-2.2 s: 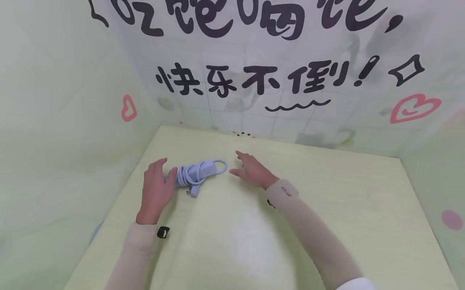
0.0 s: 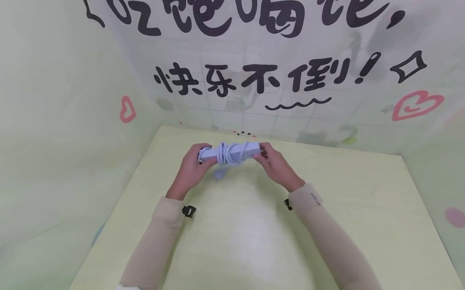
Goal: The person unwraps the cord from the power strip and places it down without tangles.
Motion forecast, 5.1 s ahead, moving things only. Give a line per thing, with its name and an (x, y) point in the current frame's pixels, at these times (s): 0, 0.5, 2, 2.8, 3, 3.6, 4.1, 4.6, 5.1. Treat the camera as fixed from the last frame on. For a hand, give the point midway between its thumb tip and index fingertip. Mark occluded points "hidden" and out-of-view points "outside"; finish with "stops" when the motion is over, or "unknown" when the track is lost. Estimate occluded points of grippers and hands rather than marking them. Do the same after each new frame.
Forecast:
white power strip with cord: (230, 153) (244, 146) (254, 161) (246, 145) (248, 148) (258, 158) (259, 160) (261, 161) (256, 158)
left hand: (207, 153) (221, 142) (231, 155) (221, 143) (222, 146) (234, 153) (235, 154) (237, 155) (232, 153)
right hand: (247, 151) (263, 149) (278, 152) (293, 175) (302, 169) (299, 168) (273, 152) (267, 160) (282, 145)

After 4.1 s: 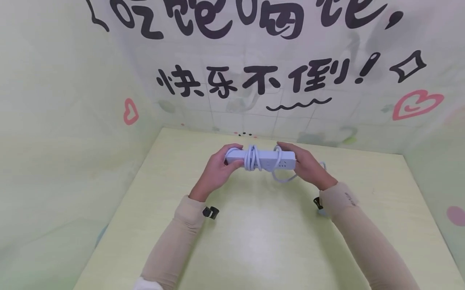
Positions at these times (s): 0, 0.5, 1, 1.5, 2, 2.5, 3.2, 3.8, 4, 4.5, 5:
white power strip with cord: (260, 160) (262, 161) (257, 157) (252, 145) (261, 159) (266, 168) (255, 150) (256, 153) (263, 159) (265, 160) (267, 160)
left hand: (236, 154) (238, 155) (233, 153) (227, 145) (236, 153) (242, 161) (230, 148) (231, 149) (238, 154) (241, 155) (242, 155)
right hand: (274, 152) (268, 159) (283, 145) (269, 176) (273, 164) (283, 145) (280, 190) (295, 174) (298, 173) (293, 178) (259, 174)

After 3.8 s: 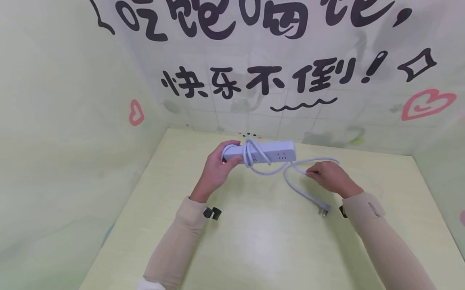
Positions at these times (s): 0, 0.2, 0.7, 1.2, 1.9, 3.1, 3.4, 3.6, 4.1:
white power strip with cord: (260, 154) (267, 160) (269, 161) (270, 161) (270, 164) (257, 151) (257, 151) (261, 155) (268, 167)
left hand: (234, 150) (241, 155) (245, 156) (246, 156) (245, 159) (233, 152) (233, 152) (236, 154) (243, 163)
right hand: (300, 175) (303, 174) (297, 179) (263, 175) (271, 170) (286, 183) (294, 188) (297, 184) (302, 157)

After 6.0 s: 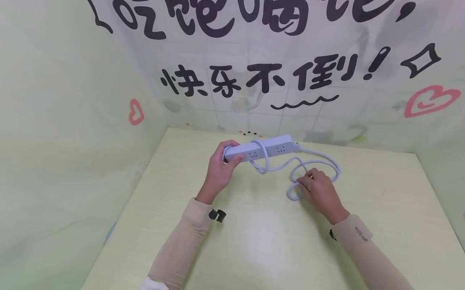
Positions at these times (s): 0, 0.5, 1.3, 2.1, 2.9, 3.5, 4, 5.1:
white power strip with cord: (259, 150) (260, 150) (263, 158) (260, 165) (261, 152) (268, 170) (262, 160) (265, 158)
left hand: (235, 150) (235, 150) (238, 156) (237, 161) (235, 153) (241, 160) stops
right hand: (292, 184) (279, 174) (272, 171) (289, 161) (287, 190) (306, 146) (310, 150) (294, 183)

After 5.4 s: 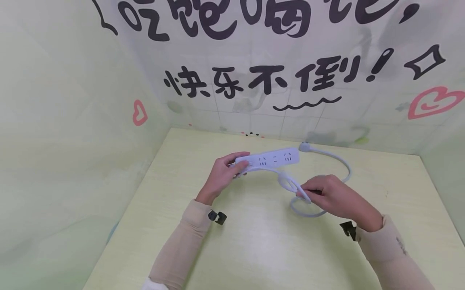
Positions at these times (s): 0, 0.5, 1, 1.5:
white power strip with cord: (267, 160) (264, 156) (238, 152) (231, 159)
left hand: (243, 160) (241, 162) (221, 157) (215, 163)
right hand: (293, 198) (297, 207) (315, 193) (317, 192)

